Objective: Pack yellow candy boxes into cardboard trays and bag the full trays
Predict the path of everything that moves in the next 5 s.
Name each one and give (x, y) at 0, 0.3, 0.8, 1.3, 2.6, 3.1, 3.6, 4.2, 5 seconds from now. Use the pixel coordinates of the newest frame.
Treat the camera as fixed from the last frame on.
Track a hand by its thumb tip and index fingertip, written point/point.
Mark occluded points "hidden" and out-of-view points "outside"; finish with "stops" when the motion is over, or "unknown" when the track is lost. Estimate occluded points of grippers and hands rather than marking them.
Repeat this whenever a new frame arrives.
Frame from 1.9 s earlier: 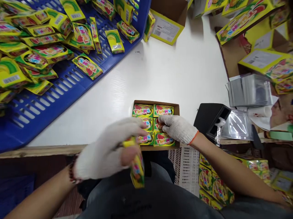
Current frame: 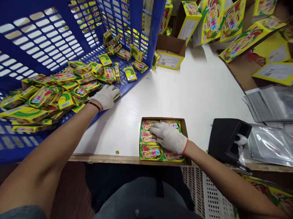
yellow candy box: (114, 96) (109, 98) (156, 123) (155, 123) (161, 120) (156, 123) (156, 121) (158, 122) (147, 122)
left hand: (115, 102)/(119, 97) (113, 105)/(112, 101) (144, 128)/(152, 119) (150, 128)/(154, 124) (153, 122)/(156, 118) (147, 124)/(147, 115) (152, 132)/(154, 130) (148, 127)/(150, 126) (137, 132)/(136, 125)
right hand: (155, 134)/(151, 133) (161, 123)/(155, 120) (164, 121)/(160, 118) (161, 122)/(157, 119) (161, 124)/(158, 120) (161, 122)/(159, 119) (164, 120)/(160, 119) (165, 118)/(160, 118) (145, 131)/(141, 125)

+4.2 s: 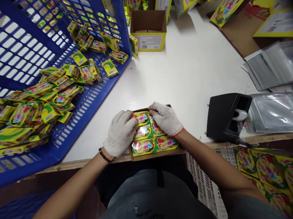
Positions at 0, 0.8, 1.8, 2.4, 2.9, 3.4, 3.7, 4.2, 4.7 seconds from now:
open cardboard tray of candy boxes: (153, 132) (149, 134) (144, 137) (144, 141) (143, 138) (140, 143) (136, 148) (132, 136) (132, 138)
yellow candy box: (140, 118) (115, 126) (101, 131) (108, 132) (111, 130) (110, 133) (110, 138) (107, 125) (115, 126)
left hand: (134, 125)/(136, 123) (124, 132)/(123, 125) (143, 143)/(141, 137) (147, 147)/(144, 136) (150, 147)/(145, 139) (152, 152)/(147, 141) stops
right hand: (150, 111)/(146, 112) (133, 129)/(129, 124) (136, 123)/(130, 122) (137, 122)/(130, 121) (137, 125)/(133, 122) (139, 128)/(133, 124) (140, 127)/(136, 122) (140, 126)/(137, 124) (138, 125)/(137, 125)

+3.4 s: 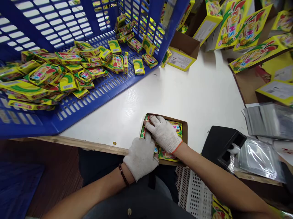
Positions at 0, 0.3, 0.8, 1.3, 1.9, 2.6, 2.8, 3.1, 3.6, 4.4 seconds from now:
open cardboard tray of candy boxes: (163, 139) (162, 139) (162, 137) (164, 137) (166, 137) (165, 142) (147, 137) stops
yellow candy box: (149, 120) (147, 124) (145, 113) (152, 116) (161, 119) (156, 130) stops
yellow candy box: hidden hidden hidden hidden hidden hidden hidden hidden (135, 120) (131, 148)
left hand: (155, 153)/(152, 142) (155, 153)/(151, 140) (154, 153)/(151, 141) (155, 152)/(151, 141) (152, 142)/(154, 133) (104, 109)/(102, 97) (83, 90)/(74, 79) (98, 79)/(86, 79) (129, 134)/(123, 119) (111, 91)/(112, 82)
right hand: (149, 128)/(144, 122) (150, 127)/(147, 121) (150, 126)/(147, 124) (149, 125)/(146, 124) (157, 136)/(154, 123) (153, 147)/(153, 130) (149, 143)/(151, 126) (135, 138)/(141, 121) (141, 129)/(136, 120) (131, 146)/(128, 142)

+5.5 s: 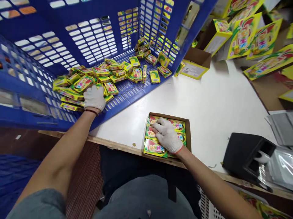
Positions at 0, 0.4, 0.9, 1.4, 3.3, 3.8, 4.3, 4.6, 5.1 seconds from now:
open cardboard tray of candy boxes: (167, 139) (167, 139) (167, 139) (167, 139) (167, 136) (165, 140) (160, 135) (161, 133) (158, 134)
yellow candy box: (154, 133) (147, 129) stops
yellow candy box: (100, 89) (125, 102) (166, 110) (156, 118) (151, 117) stops
yellow candy box: hidden (107, 92) (107, 92) (107, 92) (107, 92) (107, 92) (115, 100) (133, 106) (164, 148)
left hand: (109, 95)/(103, 91) (121, 100)/(119, 99) (157, 118)/(153, 113) (147, 113)/(149, 108) (152, 127)/(151, 110) (153, 122)/(154, 121) (118, 101)/(112, 100) (128, 106)/(125, 107) (142, 119)/(141, 108)
right hand: (153, 129)/(150, 129) (156, 126)/(154, 117) (172, 111)/(172, 105) (154, 115)/(151, 117) (181, 130)/(178, 116) (160, 141)/(166, 122) (166, 128)/(163, 114) (163, 123)/(157, 110) (166, 144)/(165, 143)

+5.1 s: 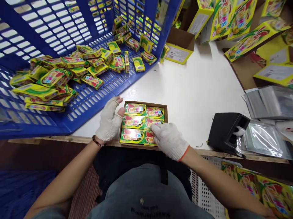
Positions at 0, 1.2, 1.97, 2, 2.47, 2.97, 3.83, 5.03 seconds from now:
yellow candy box: (92, 81) (92, 82) (151, 137) stops
yellow candy box: hidden hidden (90, 77) (89, 77) (123, 105) (152, 124) (149, 124) (149, 124)
yellow candy box: hidden hidden hidden hidden (100, 71) (100, 71) hidden (150, 106)
left hand: (125, 112)/(124, 101) (110, 94)/(101, 83) (103, 80)/(81, 75) (103, 80)/(81, 74) (120, 114)/(119, 93) (138, 124)/(141, 116) unknown
right hand: (154, 134)/(154, 133) (140, 127)/(142, 107) (160, 138)/(158, 141) (159, 139)/(158, 142) (146, 113)/(142, 104) (156, 120)/(154, 119) (150, 120)/(148, 105) (155, 108)/(148, 102)

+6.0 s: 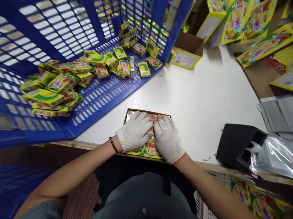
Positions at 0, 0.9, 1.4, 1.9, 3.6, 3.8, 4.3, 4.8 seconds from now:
open cardboard tray of candy boxes: (146, 135) (160, 129) (159, 130) (158, 135) stops
yellow candy box: (156, 119) (167, 117) (167, 117) (167, 117) (167, 117) hidden hidden hidden
yellow candy box: (61, 83) (65, 84) (83, 91) (157, 134) (147, 149) stops
yellow candy box: hidden hidden (100, 94) (81, 97) (143, 130) (146, 134) stops
yellow candy box: hidden hidden hidden hidden (86, 91) (128, 104) (145, 115) (144, 117)
left hand: (153, 133)/(155, 126) (83, 81)/(81, 84) (109, 99)/(97, 91) (123, 118)/(110, 100) (105, 92)/(96, 82) (119, 98)/(118, 102) (137, 113)/(136, 107) (137, 118)/(139, 112)
right hand: (156, 131)/(156, 120) (161, 126)/(160, 116) (162, 125)/(159, 117) (155, 135)/(150, 128) (146, 125)/(144, 124) (150, 126)/(149, 114) (154, 111)/(149, 110) (153, 114)/(150, 115)

